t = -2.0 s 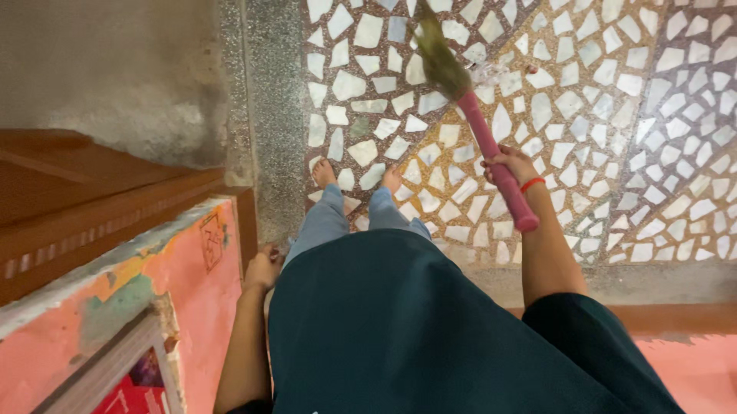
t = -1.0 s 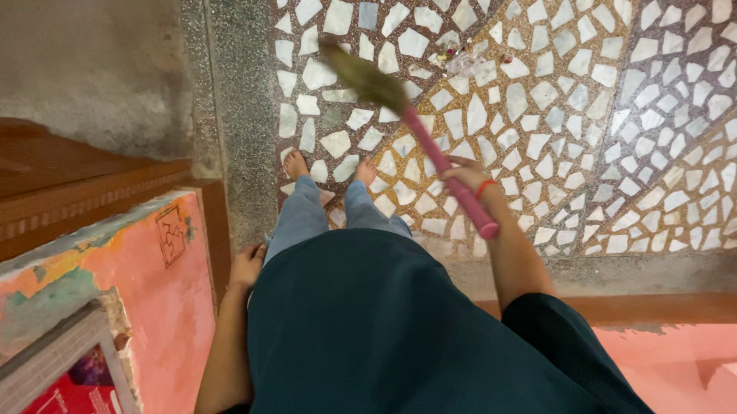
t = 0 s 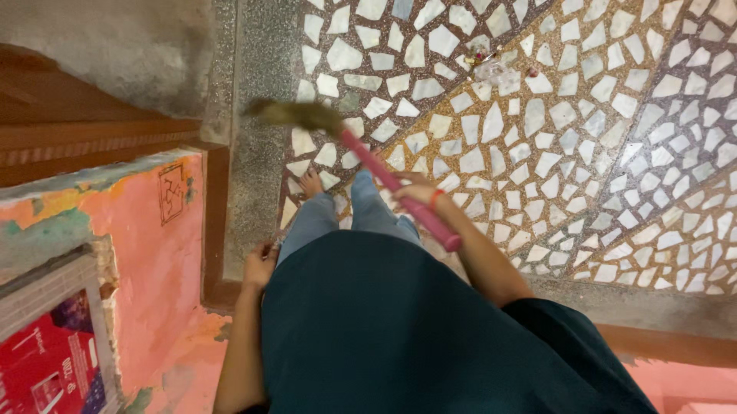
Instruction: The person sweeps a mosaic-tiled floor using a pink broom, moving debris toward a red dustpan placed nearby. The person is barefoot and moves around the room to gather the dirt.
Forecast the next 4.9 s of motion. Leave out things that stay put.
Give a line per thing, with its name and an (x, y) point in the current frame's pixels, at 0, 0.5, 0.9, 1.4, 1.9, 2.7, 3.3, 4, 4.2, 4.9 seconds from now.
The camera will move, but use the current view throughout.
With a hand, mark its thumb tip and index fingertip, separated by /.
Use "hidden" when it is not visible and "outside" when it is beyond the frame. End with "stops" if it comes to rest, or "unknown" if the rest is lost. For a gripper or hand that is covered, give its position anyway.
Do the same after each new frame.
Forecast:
grass broom with pink handle: (363, 154) (450, 154) (298, 227) (364, 208) (430, 226) (373, 235) (400, 244) (376, 165) (430, 140) (344, 151)
left hand: (275, 245)/(271, 241) (262, 250)/(260, 244) (238, 273)/(233, 260) (241, 290)/(236, 280) (265, 294)/(259, 284) (255, 304)/(253, 297) (247, 279)/(245, 271) (251, 263)/(249, 257) (264, 253)/(262, 243) (287, 214)/(283, 207)
right hand: (392, 199)/(390, 174) (454, 207)/(464, 187) (336, 286)/(335, 248) (384, 253)/(389, 232) (433, 282)/(446, 257) (387, 280)/(393, 254) (397, 309)/(412, 274) (389, 207)/(394, 185) (441, 185)/(448, 166) (382, 192)/(370, 161)

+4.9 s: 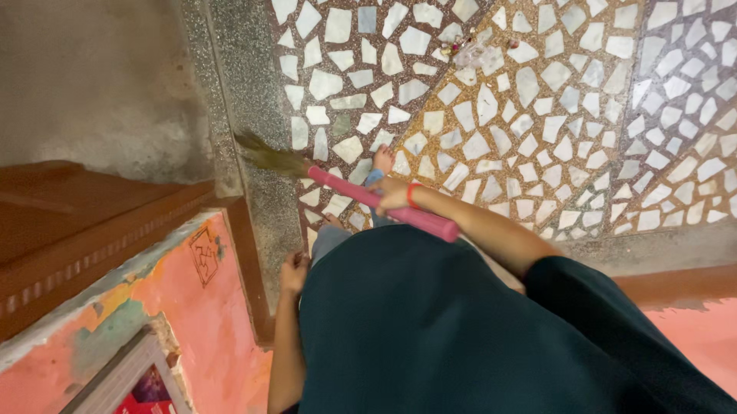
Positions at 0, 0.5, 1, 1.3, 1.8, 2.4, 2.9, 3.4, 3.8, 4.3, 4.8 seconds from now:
grass broom with pink handle: (342, 186) (461, 101) (407, 121) (325, 110) (445, 56) (298, 55) (389, 38) (418, 48) (285, 37) outside outside
left hand: (308, 253)/(303, 247) (308, 225)/(304, 221) (293, 206)/(291, 203) (282, 181)/(278, 176) (253, 165)/(250, 164) (245, 146)/(242, 142) (233, 144)/(230, 141) (246, 129)/(244, 127) (241, 110)/(239, 107) (245, 118)/(241, 118) (246, 91)/(243, 87)
right hand: (386, 214)/(369, 188) (482, 139)/(484, 122) (447, 186)/(441, 149) (362, 150)/(355, 128) (461, 98)/(467, 87) (340, 113)/(330, 76) (406, 86)/(415, 75) (419, 114)/(435, 87) (328, 87)/(321, 59) outside (456, 29)/(473, 14)

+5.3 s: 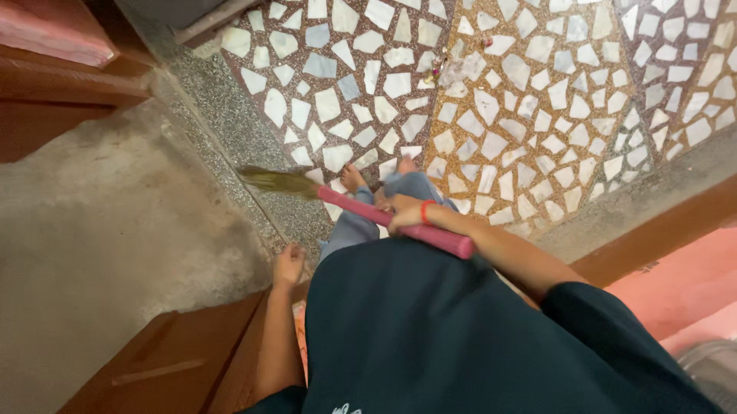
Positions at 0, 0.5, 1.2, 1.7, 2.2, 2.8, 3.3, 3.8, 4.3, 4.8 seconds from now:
grass broom with pink handle: (348, 204) (467, 133) (434, 204) (495, 134) (420, 246) (458, 206) (433, 261) (408, 281) (495, 227) (420, 323)
left hand: (306, 247)/(299, 241) (338, 259)/(332, 253) (361, 260)/(353, 256) (374, 294)/(366, 290) (368, 305)/(360, 299) (362, 347)/(356, 343) (356, 347)/(349, 340) (361, 354)/(354, 347) (383, 356)/(377, 350) (392, 354)/(384, 347)
right hand: (396, 231)/(380, 208) (496, 172)/(495, 151) (490, 248)/(470, 216) (522, 171)/(519, 147) (482, 279)/(458, 250) (487, 241)/(484, 215) (480, 317)/(469, 279) (443, 311)/(434, 283) (518, 265)/(514, 241) (465, 343)/(442, 319)

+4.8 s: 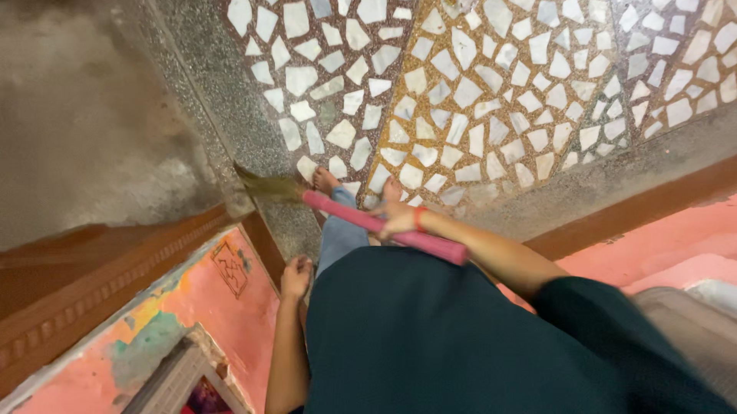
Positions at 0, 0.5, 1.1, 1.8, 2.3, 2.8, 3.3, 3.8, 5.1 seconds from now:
grass broom with pink handle: (339, 210) (425, 133) (386, 217) (435, 170) (402, 246) (396, 217) (486, 155) (443, 216) (343, 125)
left hand: (311, 258)/(306, 254) (319, 278)/(312, 273) (328, 293)/(322, 288) (323, 310)/(318, 306) (314, 312)/(310, 308) (315, 312)/(312, 307) (325, 287)/(319, 282) (327, 254)/(320, 248) (256, 203)/(247, 196)
right hand: (386, 237)/(366, 213) (451, 170)/(451, 149) (440, 256)/(419, 226) (464, 203)/(462, 184) (449, 291)/(434, 255) (426, 249)/(421, 225) (505, 206)/(507, 178) (489, 250)/(472, 224) (378, 162)/(373, 139)

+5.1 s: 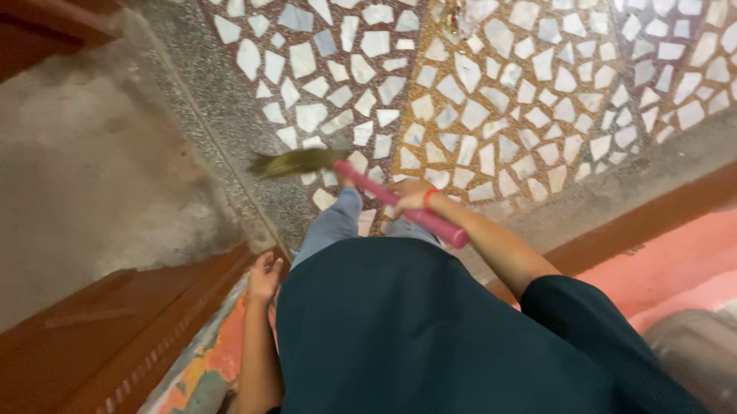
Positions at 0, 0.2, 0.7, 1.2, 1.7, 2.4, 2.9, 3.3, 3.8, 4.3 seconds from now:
grass broom with pink handle: (359, 181) (394, 133) (401, 116) (303, 161) (417, 40) (294, 88) (387, 9) (375, 0) (202, 36) outside
left hand: (281, 257)/(271, 250) (264, 258)/(255, 252) (260, 253)/(254, 249) (261, 229)/(255, 226) (264, 203)/(259, 202) (272, 158)/(267, 153) (237, 153)/(238, 156) (201, 113)/(201, 112) (168, 129)/(170, 132) (149, 117)/(154, 129)
right hand: (396, 215)/(388, 189) (421, 172)/(423, 151) (416, 178)/(423, 142) (343, 190)/(333, 169) (438, 79)/(443, 65) (351, 114)/(330, 100) (412, 47)/(418, 41) (377, 59)/(394, 41) (250, 68)/(243, 49) (346, 9)/(362, 0)

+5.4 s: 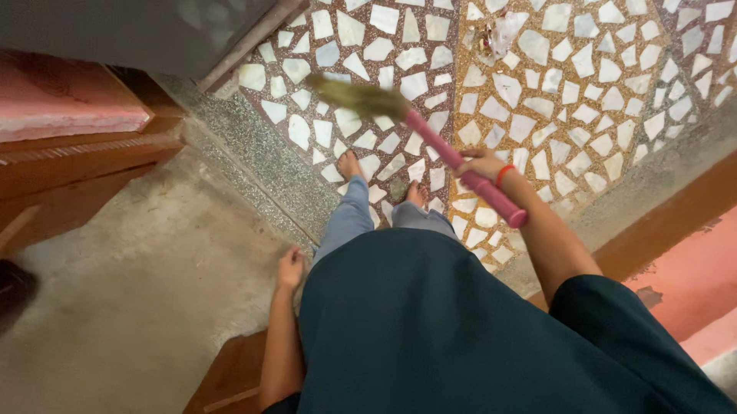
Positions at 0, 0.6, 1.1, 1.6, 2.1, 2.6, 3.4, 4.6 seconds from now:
grass broom with pink handle: (426, 133) (491, 164) (410, 226) (506, 160) (419, 262) (504, 171) (433, 323) (487, 318)
left hand: (303, 247)/(301, 242) (343, 266)/(339, 261) (363, 308)/(356, 303) (359, 318)/(352, 313) (359, 314)/(354, 307) (379, 316)/(372, 311) (399, 356)/(395, 350) (454, 366)/(445, 358)
right hand: (456, 174)/(458, 154) (507, 226)/(511, 185) (452, 250)/(436, 233) (525, 208)/(527, 175) (470, 284)/(445, 258) (534, 212)/(531, 186) (478, 346)/(456, 320) (530, 335)/(505, 312)

